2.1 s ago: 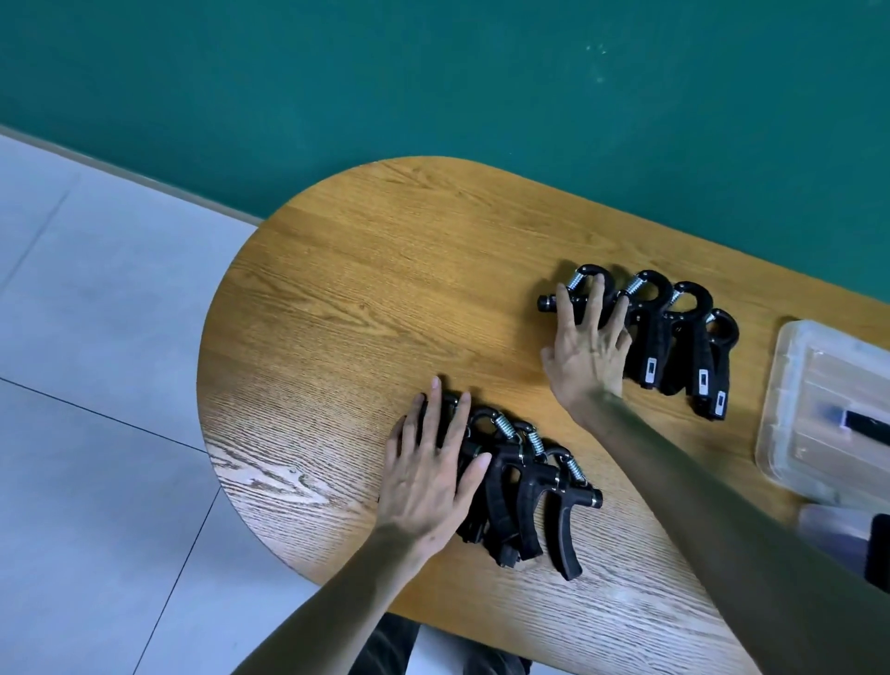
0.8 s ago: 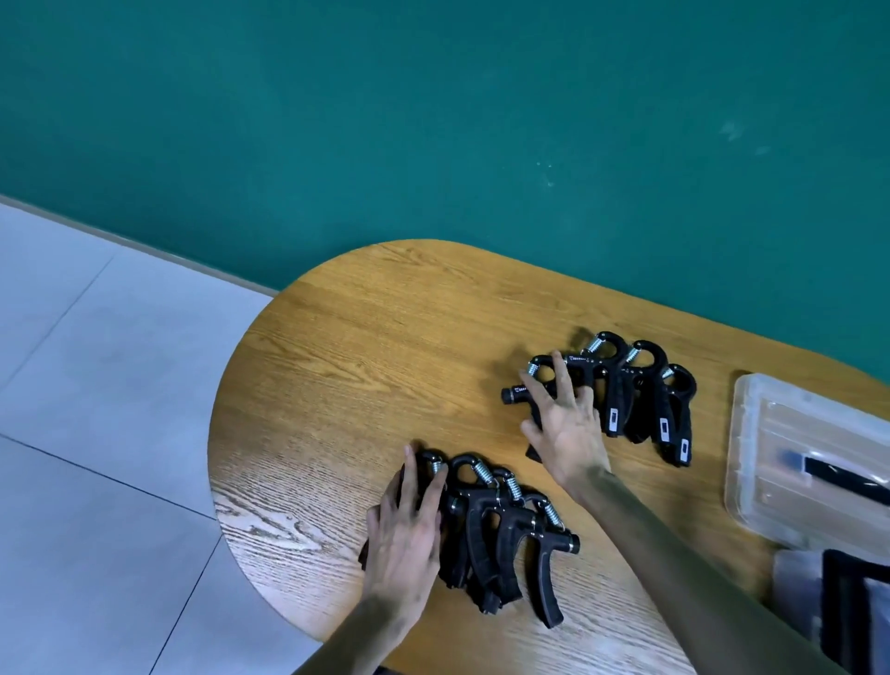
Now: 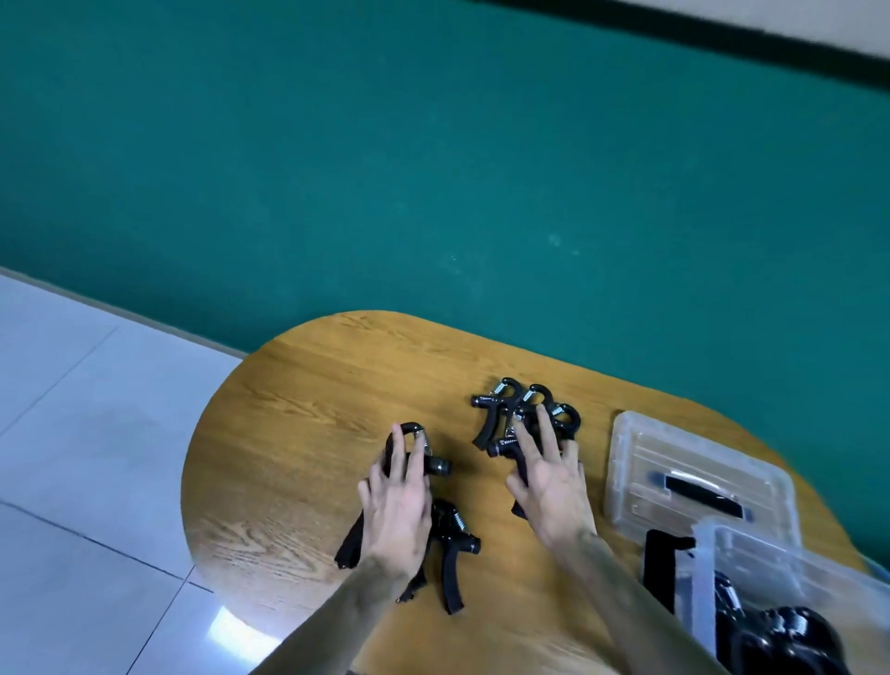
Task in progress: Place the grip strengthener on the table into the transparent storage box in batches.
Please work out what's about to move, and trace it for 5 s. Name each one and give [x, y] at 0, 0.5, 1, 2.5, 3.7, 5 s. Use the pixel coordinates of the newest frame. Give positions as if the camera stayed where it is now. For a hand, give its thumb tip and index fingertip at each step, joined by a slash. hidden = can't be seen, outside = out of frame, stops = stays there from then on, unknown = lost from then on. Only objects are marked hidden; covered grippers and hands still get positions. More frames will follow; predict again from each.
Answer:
black grip strengthener: [403, 476] [592, 500] [794, 585] [715, 627] hidden hidden
black grip strengthener with counter: [528, 457] [712, 523] [877, 627] [832, 674] hidden hidden
left hand: [419, 482]/[411, 428] [602, 500]/[597, 443] [795, 596]/[802, 528] outside/[728, 594] [688, 459]/[672, 425] unknown
right hand: [517, 469]/[522, 414] [690, 538]/[707, 475] [839, 642]/[881, 580] outside/[828, 626] [715, 462]/[714, 430] unknown

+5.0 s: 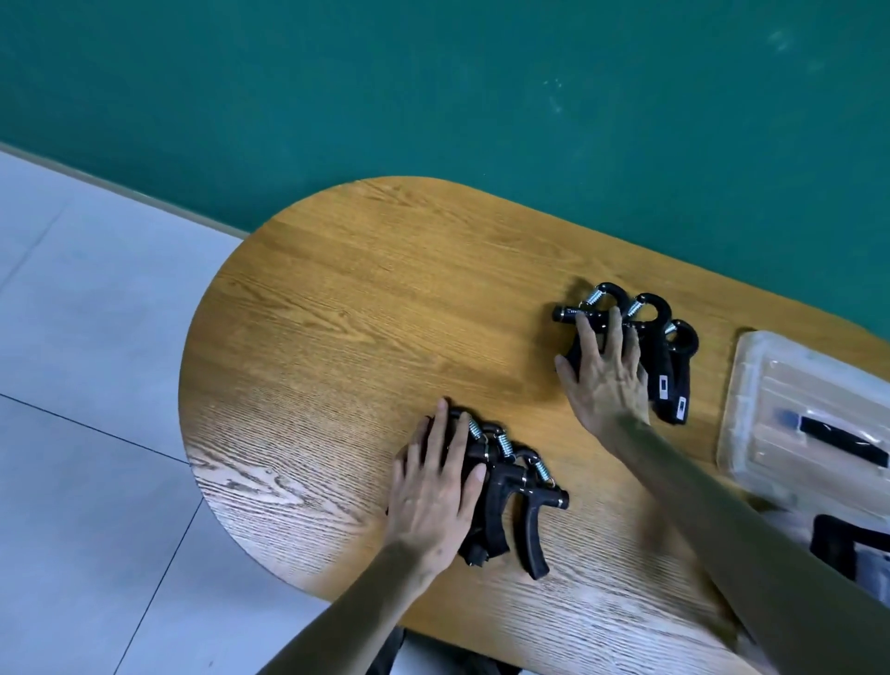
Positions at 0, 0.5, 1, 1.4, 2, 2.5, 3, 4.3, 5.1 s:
black grip strengthener: [437, 462] [437, 462] [436, 461] [435, 463] [464, 428] [797, 483] outside [882, 614] hidden
black grip strengthener with counter: [599, 331] [584, 349] [567, 368] [563, 398] [667, 427] outside outside outside hidden

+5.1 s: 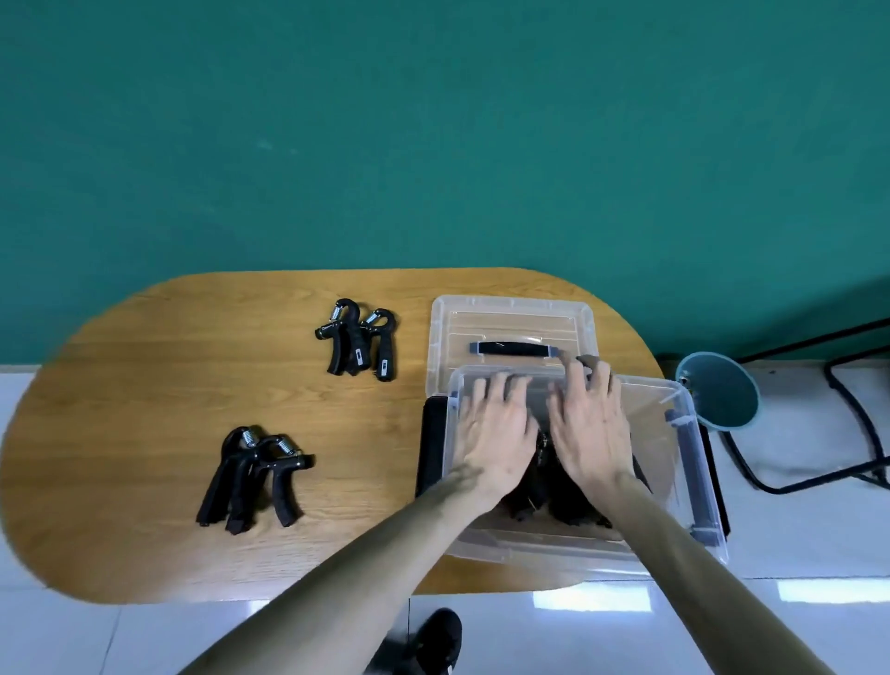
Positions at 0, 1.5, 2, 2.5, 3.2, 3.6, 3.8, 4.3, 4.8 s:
black grip strengthener: [234, 473] [234, 473] [234, 473] [229, 470] [210, 394] [343, 350] [417, 354] [526, 435] [508, 448]
black grip strengthener with counter: [346, 335] [346, 335] [331, 347] [315, 361] [340, 342] [460, 316] [528, 335] [645, 447] [613, 458]

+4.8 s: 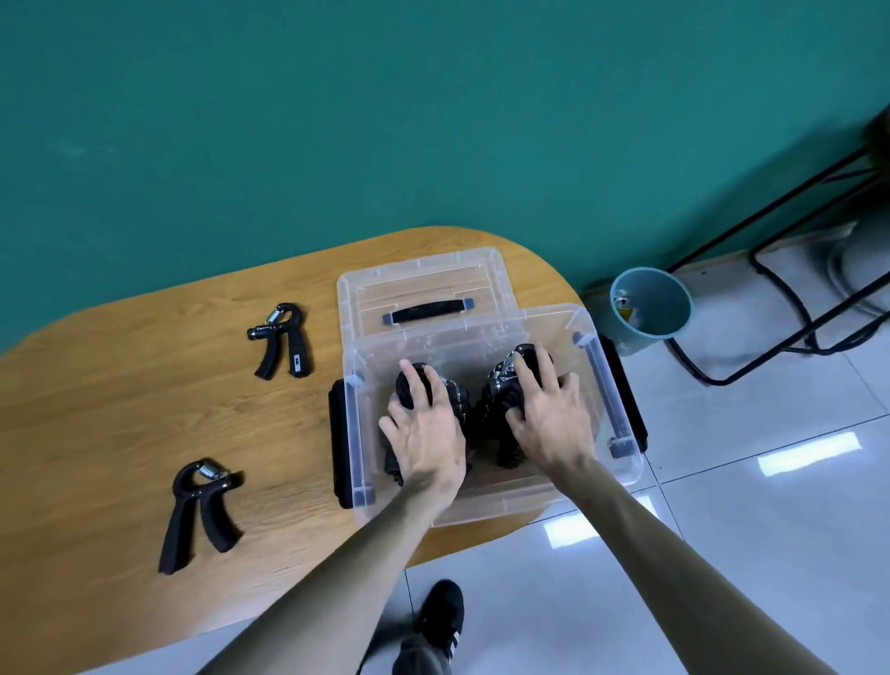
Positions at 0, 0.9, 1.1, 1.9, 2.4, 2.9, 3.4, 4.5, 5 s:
black grip strengthener: [200, 508] [200, 508] [200, 508] [200, 508] [200, 508] [196, 507] [207, 511] [169, 368] [385, 372]
black grip strengthener with counter: [282, 338] [282, 338] [282, 338] [282, 338] [282, 338] [258, 376] [253, 418] [295, 324] [506, 357]
left hand: [437, 421]/[421, 367] [452, 410]/[419, 354] [424, 396]/[405, 345] [182, 410]/[166, 383] [210, 464]/[201, 445] [217, 493]/[191, 467] [227, 525]/[196, 477] [209, 357]/[163, 303] [417, 369]/[392, 314]
right hand: [520, 411]/[523, 355] [492, 394]/[510, 351] [446, 369]/[458, 326] [221, 353]/[226, 316] [238, 352]/[249, 319] [251, 399]/[228, 366] [247, 433]/[224, 398] [285, 346]/[251, 283] [485, 379]/[479, 307]

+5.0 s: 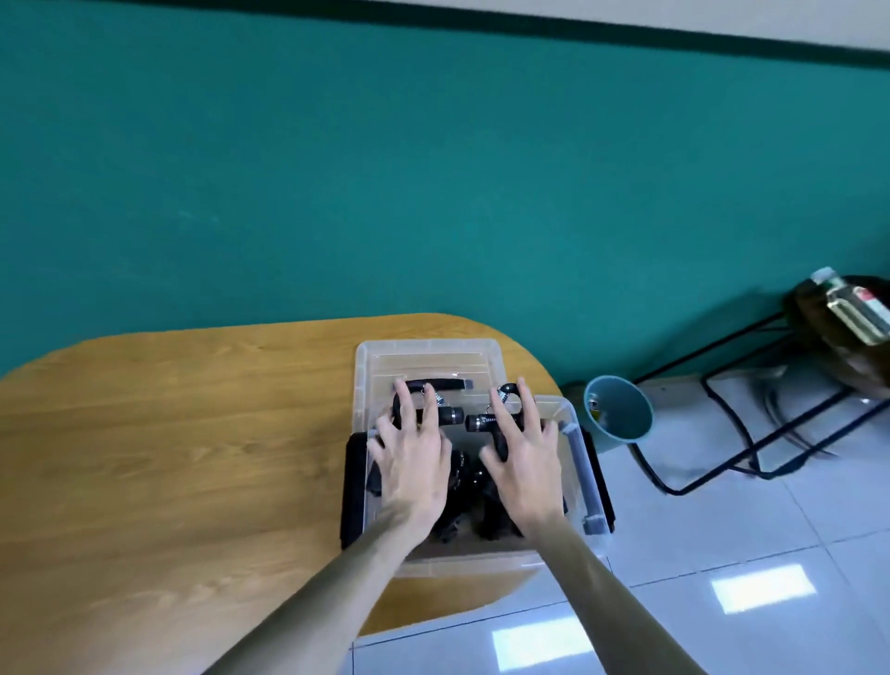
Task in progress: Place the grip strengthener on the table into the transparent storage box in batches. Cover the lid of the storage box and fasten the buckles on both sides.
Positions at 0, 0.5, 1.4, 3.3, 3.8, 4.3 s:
black grip strengthener: [412, 430] [436, 463] [430, 464] hidden hidden hidden
black grip strengthener with counter: [509, 431] [524, 461] [519, 461] hidden hidden hidden
transparent box lid with black handle: [431, 385] [431, 385] [431, 385] [431, 385] [438, 375] [444, 364]
left hand: [437, 431]/[424, 384] [457, 463]/[446, 420] [450, 467]/[446, 424] [415, 364]/[399, 343] unknown
right hand: [490, 447]/[494, 388] [510, 470]/[524, 423] [506, 462]/[512, 420] unknown

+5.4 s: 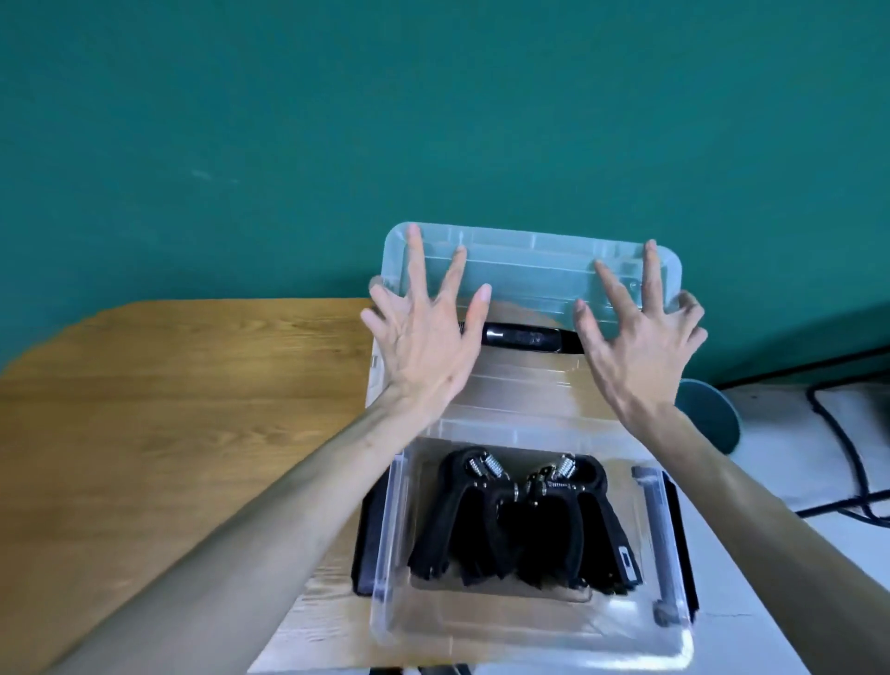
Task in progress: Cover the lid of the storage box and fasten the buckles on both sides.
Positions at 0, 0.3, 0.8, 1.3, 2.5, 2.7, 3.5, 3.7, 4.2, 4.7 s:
transparent box lid with black handle: [526, 338] [533, 424] [529, 472] [527, 479] [529, 529] stops
left hand: [483, 287]/[459, 247] [486, 379]/[463, 333] [489, 429]/[469, 386] [489, 447]/[467, 395] [482, 498]/[457, 441] [481, 500]/[456, 441] [458, 526]/[432, 453] [457, 526]/[435, 456] [456, 527]/[432, 457] [453, 527]/[428, 452]
right hand: [583, 300]/[602, 268] [593, 386]/[607, 352] [582, 434]/[598, 400] [581, 448]/[596, 411] [583, 502]/[600, 452] [584, 504]/[599, 455] [625, 543]/[648, 483] [627, 545]/[646, 482] [628, 541]/[648, 486] [607, 542]/[627, 483]

